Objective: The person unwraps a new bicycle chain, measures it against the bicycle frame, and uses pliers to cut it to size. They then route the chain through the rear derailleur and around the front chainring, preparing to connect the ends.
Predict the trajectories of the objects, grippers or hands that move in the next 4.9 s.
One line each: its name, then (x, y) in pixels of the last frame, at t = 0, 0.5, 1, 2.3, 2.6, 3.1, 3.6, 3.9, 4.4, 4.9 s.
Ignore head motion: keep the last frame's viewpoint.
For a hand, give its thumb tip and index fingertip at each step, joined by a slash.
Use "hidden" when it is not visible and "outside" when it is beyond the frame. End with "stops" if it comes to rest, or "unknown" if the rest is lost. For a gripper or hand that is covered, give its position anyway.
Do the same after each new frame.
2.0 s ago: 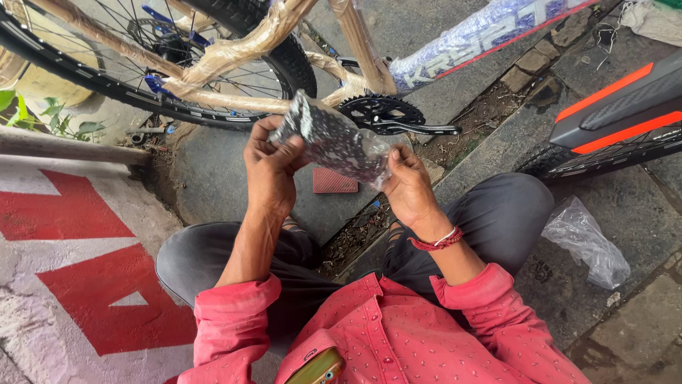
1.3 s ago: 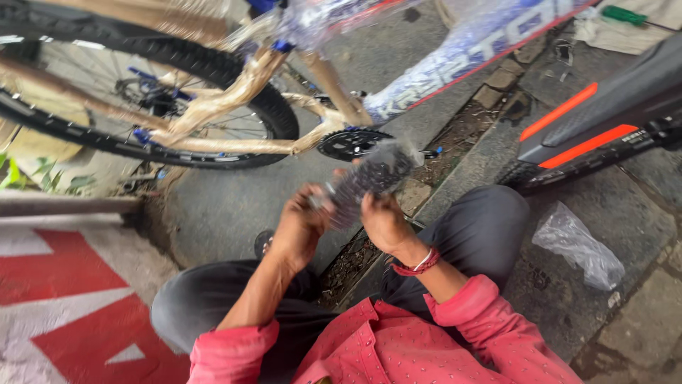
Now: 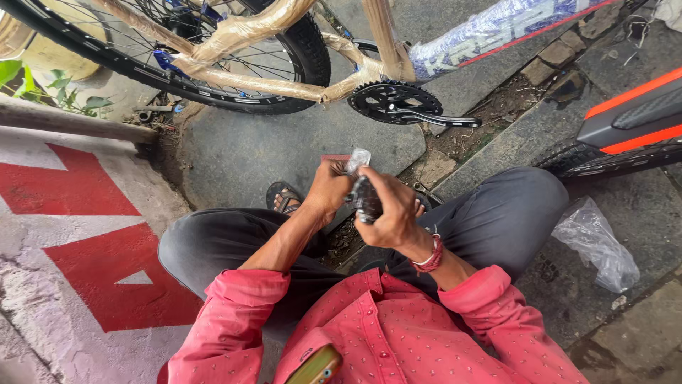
dark metal bicycle chain: (367, 199) (389, 185) (366, 185) (290, 144) (289, 145) (323, 166) hidden hidden hidden hidden
small clear plastic chain wrapper: (362, 183) (379, 190) (377, 205) (351, 176) (396, 152) (394, 143) (356, 154) (343, 167) outside hidden
left hand: (365, 170)/(369, 174) (357, 156)/(342, 133) (349, 178)/(351, 172) (244, 117)/(245, 110) (250, 127)/(254, 117) (310, 141)/(310, 137) (314, 150)/(319, 143) (326, 158)/(321, 153) (341, 169)/(341, 165) (346, 177)/(342, 172)
right hand: (363, 201)/(367, 164) (390, 220)/(378, 138) (384, 228)/(368, 143) (366, 184)/(353, 172) (415, 151)/(440, 129) (412, 146)/(418, 136) (390, 157)/(385, 146) (367, 161)/(357, 156) outside (264, 177)/(240, 163)

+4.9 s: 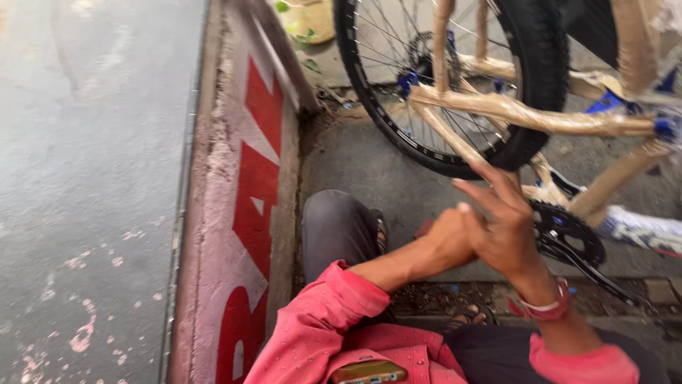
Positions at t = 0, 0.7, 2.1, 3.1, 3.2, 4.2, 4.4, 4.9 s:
dark metal bicycle chain: hidden (488, 241) (505, 240) (508, 244) (507, 243) (518, 238) (553, 248) (579, 263)
left hand: (481, 244)/(479, 238) (498, 201)/(496, 199) (473, 145)/(497, 155) (495, 173)/(494, 168) (495, 175)/(495, 171) (416, 125)/(421, 125) (447, 174)/(450, 170) (428, 194)/(431, 194)
right hand: (464, 204)/(458, 181) (483, 249)/(473, 242) (520, 240)/(501, 238) (531, 239)/(520, 235) (527, 239)/(522, 235) outside outside/(674, 302) outside

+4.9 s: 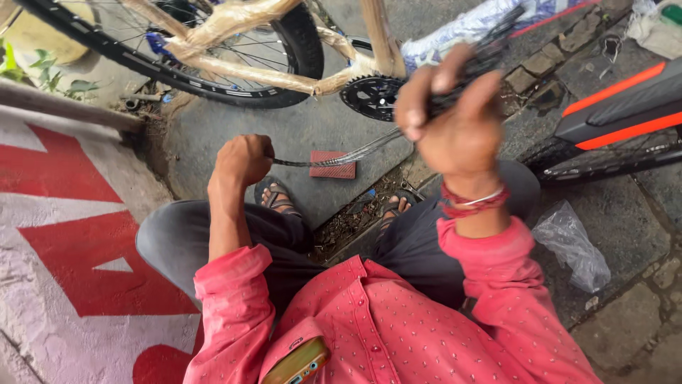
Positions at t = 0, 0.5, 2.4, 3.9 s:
dark metal bicycle chain: (384, 141) (404, 35) (452, 159) (395, 140)
left hand: (264, 159)/(269, 157) (325, 176)/(334, 129) (341, 162)/(383, 187) (347, 159)/(344, 146)
right hand: (496, 83)/(443, 97) (461, 83)/(397, 148) outside/(631, 8) (463, 102)/(409, 91)

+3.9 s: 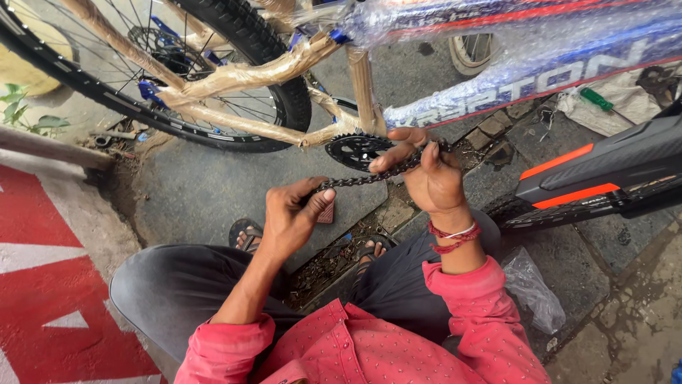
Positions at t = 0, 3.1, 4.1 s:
dark metal bicycle chain: (378, 176) (345, 180) (265, 189)
left hand: (334, 192)/(330, 181) (393, 228)/(387, 215) (330, 176)/(325, 162)

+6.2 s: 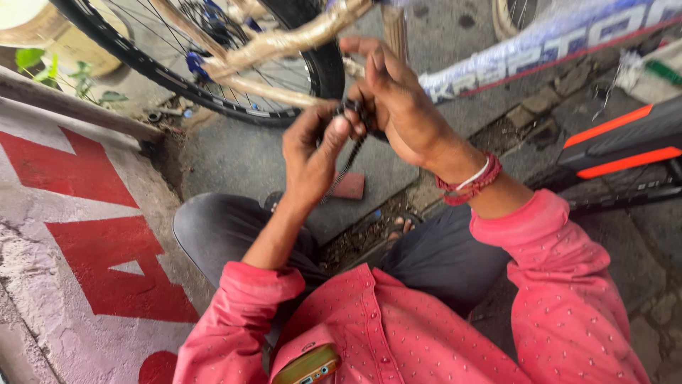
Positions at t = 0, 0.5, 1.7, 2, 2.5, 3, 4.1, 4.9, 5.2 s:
dark metal bicycle chain: (354, 133) (360, 141) (326, 139) (289, 121) (315, 138) (326, 135) (353, 160) (350, 165) (353, 168)
pink-handled pliers: hidden hidden hidden hidden hidden (496, 214) (373, 214) (373, 219) (375, 222)
left hand: (346, 119)/(352, 113) (344, 116)/(351, 111) (255, 97)/(259, 101) (213, 91)/(192, 74) (313, 116)/(316, 98) (327, 133)/(333, 118) (345, 161)/(357, 149) (343, 169)/(353, 160) (344, 170)/(352, 165)
right hand: (382, 57)/(343, 50) (358, 114)/(354, 127) (514, 228)/(520, 223) (480, 291)/(506, 287) (490, 287)/(482, 289) (469, 270)/(473, 207) (378, 250)/(370, 209) (379, 241)/(373, 208) (382, 242)/(375, 209)

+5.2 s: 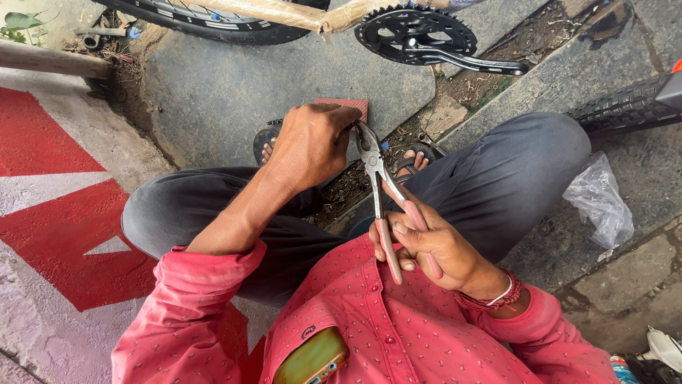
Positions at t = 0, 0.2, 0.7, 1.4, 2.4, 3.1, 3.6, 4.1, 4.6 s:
dark metal bicycle chain: (353, 127) (355, 128) (357, 129) (352, 130) (353, 133) (349, 129) (355, 135) (333, 113) (352, 116)
pink-handled pliers: (386, 197) (387, 198) (389, 199) (392, 201) (396, 201) (397, 197) (400, 203) (418, 204) (403, 195)
left hand: (342, 132)/(352, 123) (343, 136)/(354, 123) (345, 139)/(354, 127) (344, 136)/(360, 124) (342, 141)/(360, 125) (343, 134)/(356, 120) (349, 142)/(364, 126) (345, 113)/(347, 92) (361, 125)/(365, 101)
right hand: (398, 227)/(384, 177) (401, 227)/(387, 179) (400, 222)/(386, 178) (407, 225)/(390, 177) (411, 224)/(390, 182) (412, 216)/(392, 174) (407, 211)/(388, 178) (421, 251)/(398, 195) (407, 261)/(398, 191)

